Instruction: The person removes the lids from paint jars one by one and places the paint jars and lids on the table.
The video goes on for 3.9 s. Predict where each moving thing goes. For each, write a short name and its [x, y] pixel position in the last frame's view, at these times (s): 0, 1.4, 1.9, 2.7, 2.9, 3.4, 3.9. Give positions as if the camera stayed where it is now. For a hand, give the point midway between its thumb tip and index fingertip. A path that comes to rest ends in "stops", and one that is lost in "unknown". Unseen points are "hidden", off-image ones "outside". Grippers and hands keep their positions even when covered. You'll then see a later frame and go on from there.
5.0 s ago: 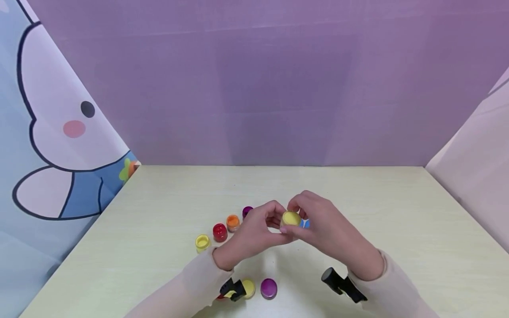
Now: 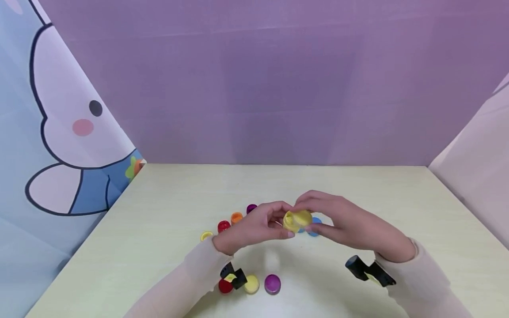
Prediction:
yellow paint jar: [291, 223] [288, 213] [290, 214] [291, 211] [293, 215] [315, 217] [336, 229]
yellow jar lid: [302, 217] [298, 287] stops
left hand: [295, 226] [291, 218] stops
right hand: [298, 223] [289, 279] [296, 220] [286, 215] [289, 219] [308, 218] [328, 230]

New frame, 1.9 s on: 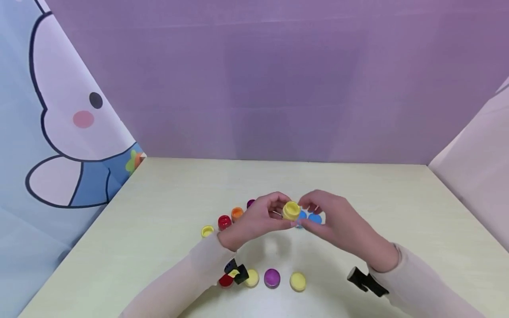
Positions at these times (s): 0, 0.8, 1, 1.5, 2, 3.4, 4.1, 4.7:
yellow paint jar: [291, 211] [292, 208] [294, 212] [316, 215] [336, 227] hidden hidden hidden
blue paint jar: [314, 223] [314, 223] [314, 223] [314, 223] [314, 223] [316, 228] [312, 225] [301, 225]
blue jar lid: [315, 218] [315, 218] [315, 218] [315, 218] [315, 218] [316, 221] [312, 218] [302, 218]
right hand: [297, 217] [287, 213] [290, 216] [308, 216] [328, 228] [312, 225] [309, 224] [298, 225]

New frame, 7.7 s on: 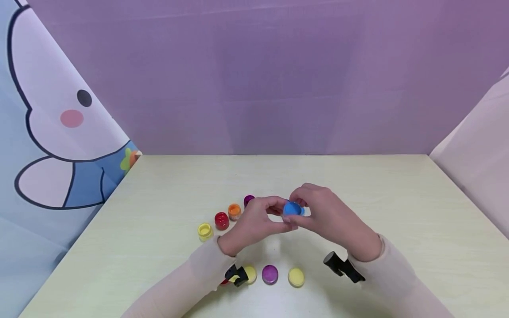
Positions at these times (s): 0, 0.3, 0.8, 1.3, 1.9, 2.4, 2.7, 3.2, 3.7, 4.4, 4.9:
blue jar lid: [292, 209] [294, 211] [295, 213] [294, 211] [297, 216] [295, 211] [295, 212] [296, 216] [295, 212] [296, 214] [298, 217]
right hand: [287, 215] [288, 219] [288, 219] [288, 217] [290, 223] [289, 218] [290, 218] [290, 223] [289, 219] [290, 220] [293, 225]

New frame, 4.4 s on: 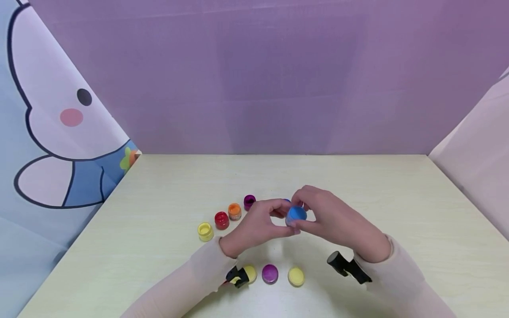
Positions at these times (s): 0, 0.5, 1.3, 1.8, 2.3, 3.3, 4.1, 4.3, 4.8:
blue jar lid: [297, 214] [298, 217] [296, 214] [297, 213] [297, 212] [308, 204] [323, 220] [324, 235] [317, 262]
right hand: [290, 219] [294, 224] [291, 220] [291, 221] [293, 218] [302, 208] [318, 223] [318, 239] [313, 266]

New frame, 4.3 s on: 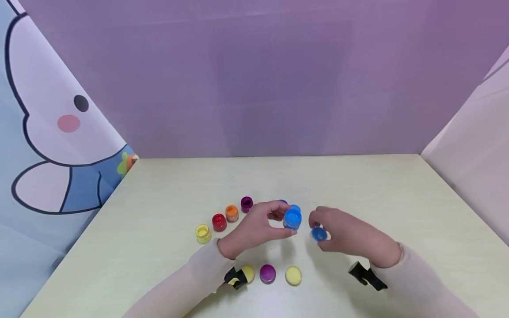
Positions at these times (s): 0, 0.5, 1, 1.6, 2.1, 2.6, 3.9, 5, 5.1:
blue paint jar: [292, 220] [293, 220] [292, 219] [289, 215] [289, 212] [300, 206] [306, 203] hidden hidden
blue jar lid: [319, 233] [313, 260] stops
left hand: [295, 223] [294, 223] [294, 222] [291, 220] [290, 217] [287, 215] [281, 225] stops
right hand: [314, 238] [310, 265] [310, 229] [289, 216] [288, 216] [294, 210] [302, 208] [291, 212] [291, 212]

